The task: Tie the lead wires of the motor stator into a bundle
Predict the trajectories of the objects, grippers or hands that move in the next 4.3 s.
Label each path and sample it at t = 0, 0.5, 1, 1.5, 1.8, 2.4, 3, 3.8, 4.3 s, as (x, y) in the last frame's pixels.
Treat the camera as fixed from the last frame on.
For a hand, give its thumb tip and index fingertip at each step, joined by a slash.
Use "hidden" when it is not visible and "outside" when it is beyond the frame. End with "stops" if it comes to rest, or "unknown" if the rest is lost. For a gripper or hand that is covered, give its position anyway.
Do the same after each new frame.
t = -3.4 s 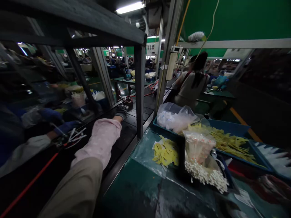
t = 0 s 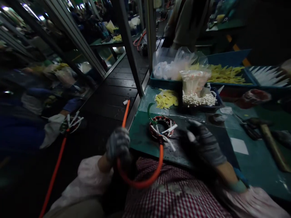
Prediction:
motor stator with orange cable: (158, 132) (162, 131) (175, 134) stops
right hand: (185, 132)/(185, 123) (183, 162)/(176, 170) unknown

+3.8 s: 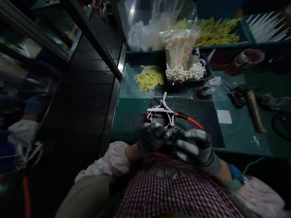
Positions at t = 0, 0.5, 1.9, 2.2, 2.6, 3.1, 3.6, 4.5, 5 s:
motor stator with orange cable: (161, 120) (160, 120) (160, 120) (160, 120) (160, 120) (161, 120) (159, 119) (164, 125) (160, 128)
yellow insulation paper piece: hidden hidden hidden hidden (143, 85) (166, 129) hidden hidden hidden
left hand: (164, 136)/(169, 133) (154, 147)/(155, 140) (143, 81)/(143, 76) (139, 78)/(140, 75) (138, 87)/(141, 81) (153, 128)/(161, 126) (152, 136)/(157, 135) (160, 146)/(168, 117) (157, 142)/(154, 118)
right hand: (176, 146)/(174, 144) (189, 144)/(190, 140) (178, 125)/(179, 117) (175, 125)/(177, 117) unknown

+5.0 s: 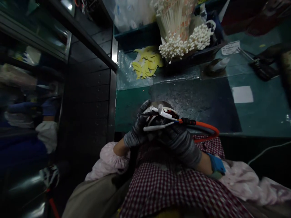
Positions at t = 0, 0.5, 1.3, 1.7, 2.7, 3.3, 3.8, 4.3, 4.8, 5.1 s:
motor stator with orange cable: (161, 117) (164, 117) (168, 117) (168, 117) (179, 112) (165, 105) (157, 103) (158, 104) stops
white cable tie: hidden hidden hidden hidden hidden hidden hidden hidden (186, 114) (175, 118)
right hand: (161, 133)/(153, 125) (172, 125)/(163, 115) (169, 128)/(170, 107) (171, 128)/(167, 111) (182, 120)/(176, 113) (171, 115)/(161, 109) (170, 101)/(163, 101) (196, 56)/(209, 47) (216, 79)/(219, 77) (203, 109)/(209, 109)

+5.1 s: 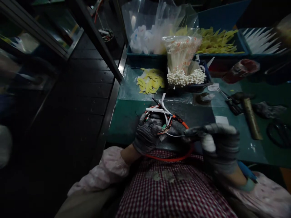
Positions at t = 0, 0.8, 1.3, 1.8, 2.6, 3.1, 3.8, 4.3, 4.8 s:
white cable tie: (175, 135) (165, 131) (166, 133) (166, 126) hidden hidden (172, 112) stops
white cable tie: hidden hidden hidden hidden hidden hidden (177, 89) (166, 134) (164, 141)
left hand: (166, 131)/(162, 129) (163, 133)/(164, 129) (166, 132)/(165, 128) (165, 133)/(164, 129) (157, 135)/(160, 130) (145, 130)/(149, 131) (156, 132)/(151, 130) (158, 134)/(153, 129) (159, 135)/(153, 129)
right hand: (200, 131)/(204, 132) (167, 133)/(165, 127) (163, 127)/(160, 126) (166, 135)/(162, 134) (163, 111)/(164, 100) (155, 115)/(150, 105) (196, 93)/(197, 86) (191, 130)/(192, 132) (175, 153)/(166, 153)

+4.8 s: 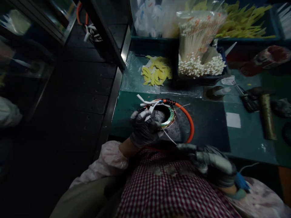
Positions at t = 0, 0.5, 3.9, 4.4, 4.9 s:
motor stator with orange cable: (162, 115) (161, 115) (171, 123) (186, 118) (186, 115)
white cable tie: (170, 137) (164, 132) (178, 150) (190, 144) (191, 140)
small glue bottle: hidden hidden (184, 142) (197, 135) (198, 128)
left hand: (164, 130)/(157, 124) (161, 130)/(160, 124) (166, 131)/(170, 118) (196, 111)/(194, 108) (199, 99)/(193, 98)
right hand: (182, 150)/(171, 149) (164, 120)/(161, 117) (179, 143)/(176, 133) (190, 133)/(193, 132) (195, 127)/(195, 124)

